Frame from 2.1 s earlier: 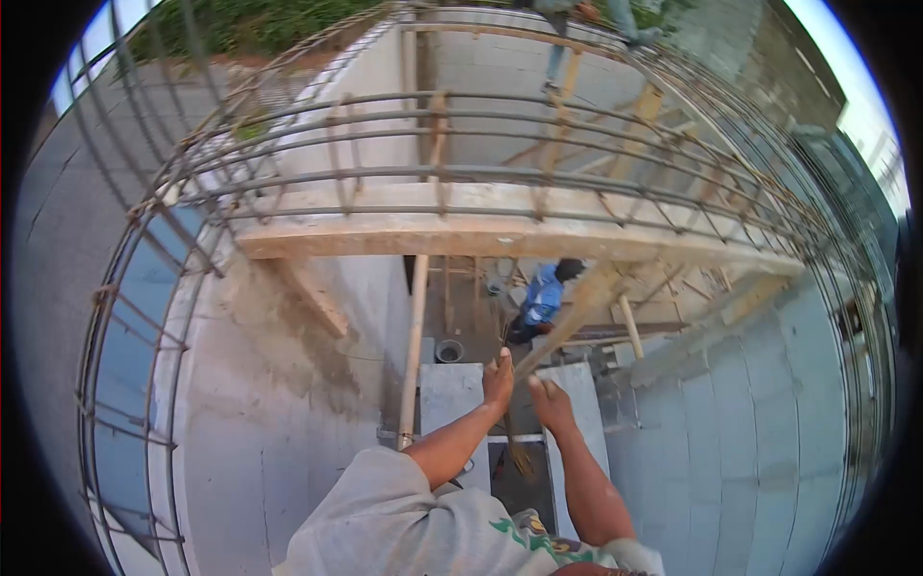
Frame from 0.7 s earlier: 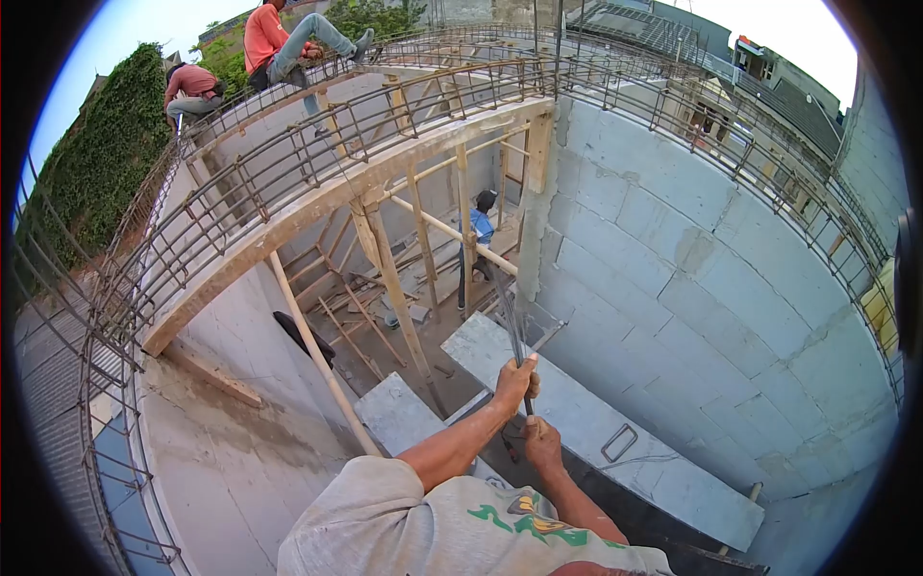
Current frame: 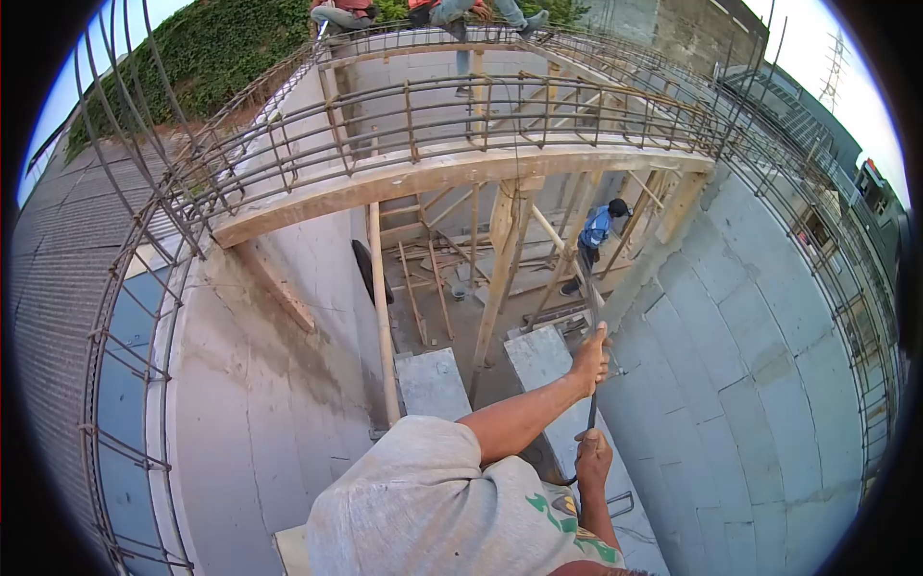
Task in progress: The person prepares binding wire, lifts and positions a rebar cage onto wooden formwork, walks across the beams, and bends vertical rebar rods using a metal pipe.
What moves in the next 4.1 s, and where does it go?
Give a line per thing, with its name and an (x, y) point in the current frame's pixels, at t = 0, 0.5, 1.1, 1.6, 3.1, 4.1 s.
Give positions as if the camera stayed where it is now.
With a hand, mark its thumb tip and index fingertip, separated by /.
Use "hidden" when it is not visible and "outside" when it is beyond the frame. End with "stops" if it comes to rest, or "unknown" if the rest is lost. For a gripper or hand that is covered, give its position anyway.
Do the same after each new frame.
bundle of binding wire: (596, 382) (590, 387) (572, 391) (523, 412) (873, 271) (852, 273)
left hand: (601, 325)/(608, 347) (610, 333)/(601, 353) (585, 320)/(585, 343) (559, 332)/(546, 348) (630, 276)/(630, 288) (620, 280)/(619, 289)
right hand: (593, 431)/(579, 445) (585, 440)/(572, 457) (567, 448)/(563, 464) (532, 446)/(546, 456) (877, 236)/(870, 242) (847, 250)/(849, 257)

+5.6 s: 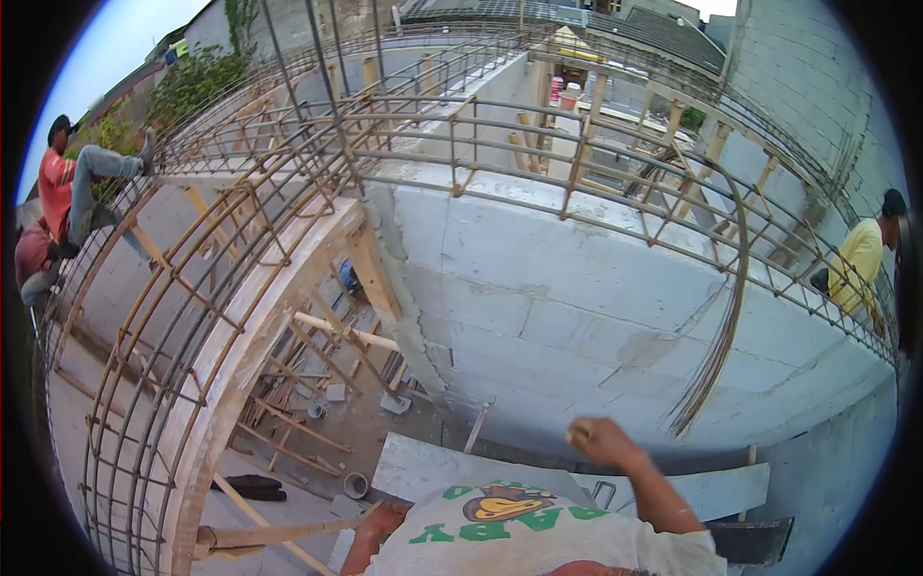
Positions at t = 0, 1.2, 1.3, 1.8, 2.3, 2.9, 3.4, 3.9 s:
left hand: (410, 517)/(408, 510) (433, 570)/(429, 556) (442, 571)/(437, 556) (484, 575)/(470, 560) outside/(494, 564) outside/(507, 570) (515, 575)/(507, 572) outside
right hand: (571, 438)/(574, 436) (547, 464)/(541, 463) (548, 461)/(541, 460) (562, 456)/(554, 457) (584, 450)/(576, 452) (592, 456)/(586, 461) (594, 459)/(592, 461) (572, 472)/(571, 471)

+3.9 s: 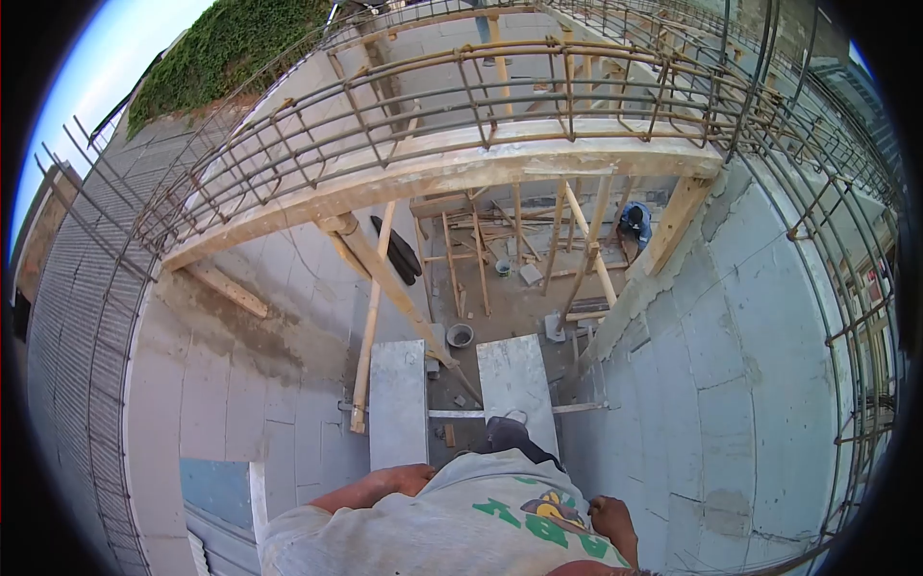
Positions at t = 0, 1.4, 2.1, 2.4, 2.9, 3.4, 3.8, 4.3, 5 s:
left hand: (441, 494)/(441, 489) (354, 53)/(364, 67) (348, 57)/(350, 71) (345, 62)/(348, 76) (343, 60)/(350, 73) (348, 57)/(354, 66) (346, 64)/(351, 75) stops
right hand: (592, 510)/(591, 509) (667, 44)/(663, 57) (657, 34)/(654, 50) (657, 34)/(655, 52) (664, 44)/(663, 60) (677, 56)/(674, 66) (684, 60)/(682, 66) (678, 60)/(680, 58) (665, 39)/(672, 63)

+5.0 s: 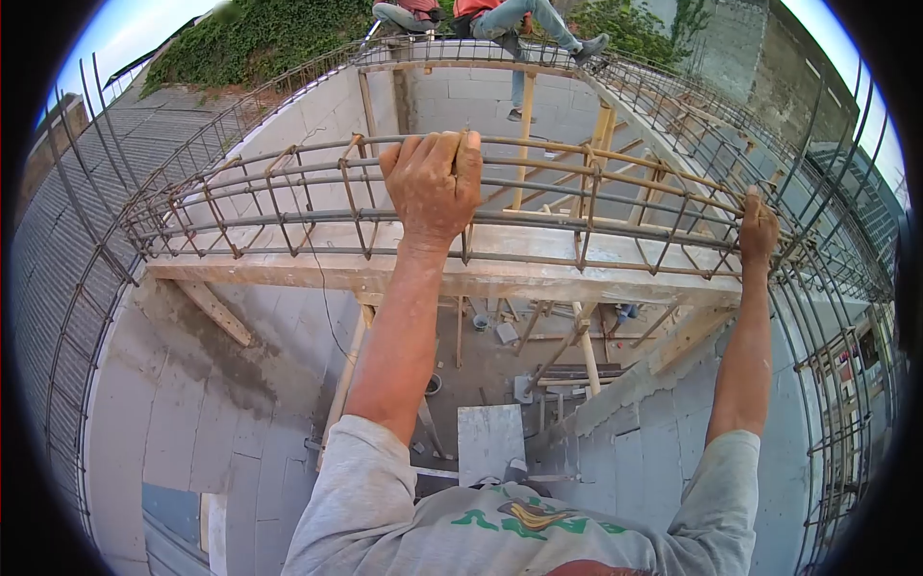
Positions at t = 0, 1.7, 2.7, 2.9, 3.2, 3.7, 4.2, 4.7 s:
bundle of binding wire: hidden hidden hidden hidden (741, 529) (641, 476) (449, 499) (411, 527)
left hand: (472, 140)/(467, 147) (645, 344)/(643, 339) (723, 517)/(714, 519) (771, 528)/(765, 536) (809, 499)/(795, 535) (653, 505)/(637, 502) (469, 502)/(446, 502) (418, 524)/(419, 537)
right hand: (753, 190)/(746, 207) (759, 529)/(773, 525) unknown

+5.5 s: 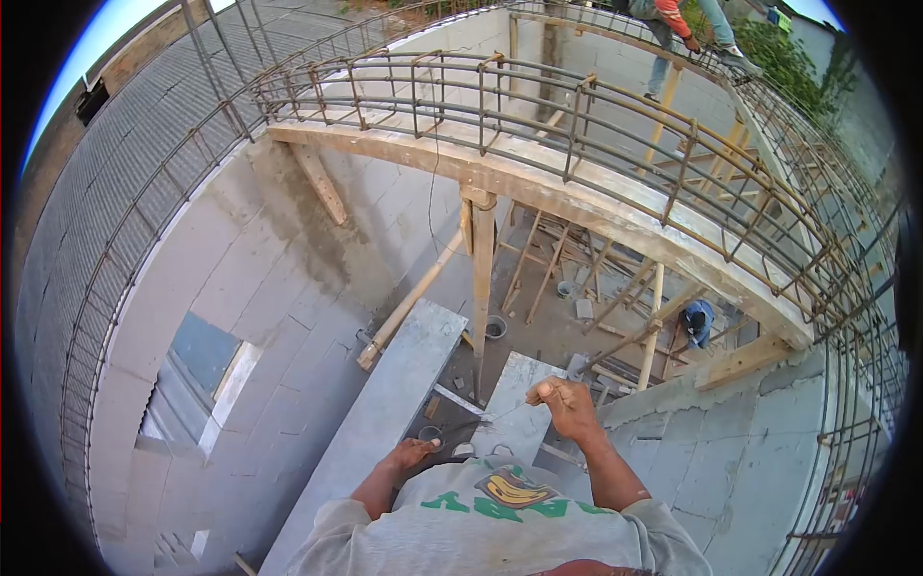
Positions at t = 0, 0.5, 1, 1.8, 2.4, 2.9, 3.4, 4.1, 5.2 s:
bundle of binding wire: (421, 448) (406, 437) (406, 438) (397, 436) (423, 437) (471, 421) (448, 417) (447, 414) (478, 420)
left hand: (437, 442)/(427, 457) (412, 442)/(403, 458) (410, 442)/(401, 458) (395, 439)/(398, 452) (432, 437)/(424, 442) (478, 425)/(485, 418) (446, 417)/(453, 421) (452, 416)/(455, 427) (481, 420)/(474, 435)
right hand: (542, 384)/(534, 395) (593, 355)/(567, 365) (707, 364)/(669, 361) (598, 372)/(587, 377) (536, 406)/(539, 410) (482, 431)/(488, 432) (500, 432)/(508, 434) (477, 438)/(487, 437) (468, 454)/(471, 459)

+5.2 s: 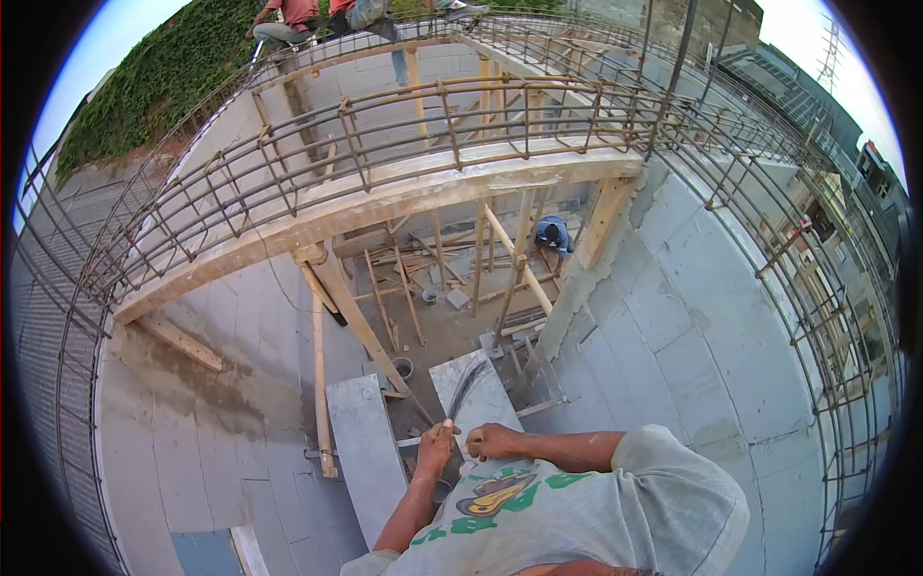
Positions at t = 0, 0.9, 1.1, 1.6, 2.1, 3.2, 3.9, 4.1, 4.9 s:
bundle of binding wire: (447, 422) (471, 417) (472, 421) (474, 423) (477, 409) (456, 310) (476, 369) (482, 374) (544, 355)
left hand: (449, 419)/(456, 436) (475, 419)/(473, 432) (478, 425)/(468, 432) (485, 432)/(476, 436) (485, 415)/(494, 444) (407, 347)/(406, 361) (472, 401)/(472, 409) (496, 394)/(496, 417) (534, 337)/(602, 394)
right hand: (465, 452)/(472, 455) (497, 381)/(493, 401) (483, 422)/(501, 429) (492, 417)/(488, 409) (480, 401)/(480, 394) (495, 309)/(501, 313) (503, 349)/(500, 343) (493, 359)/(492, 350) (662, 257)/(677, 218)

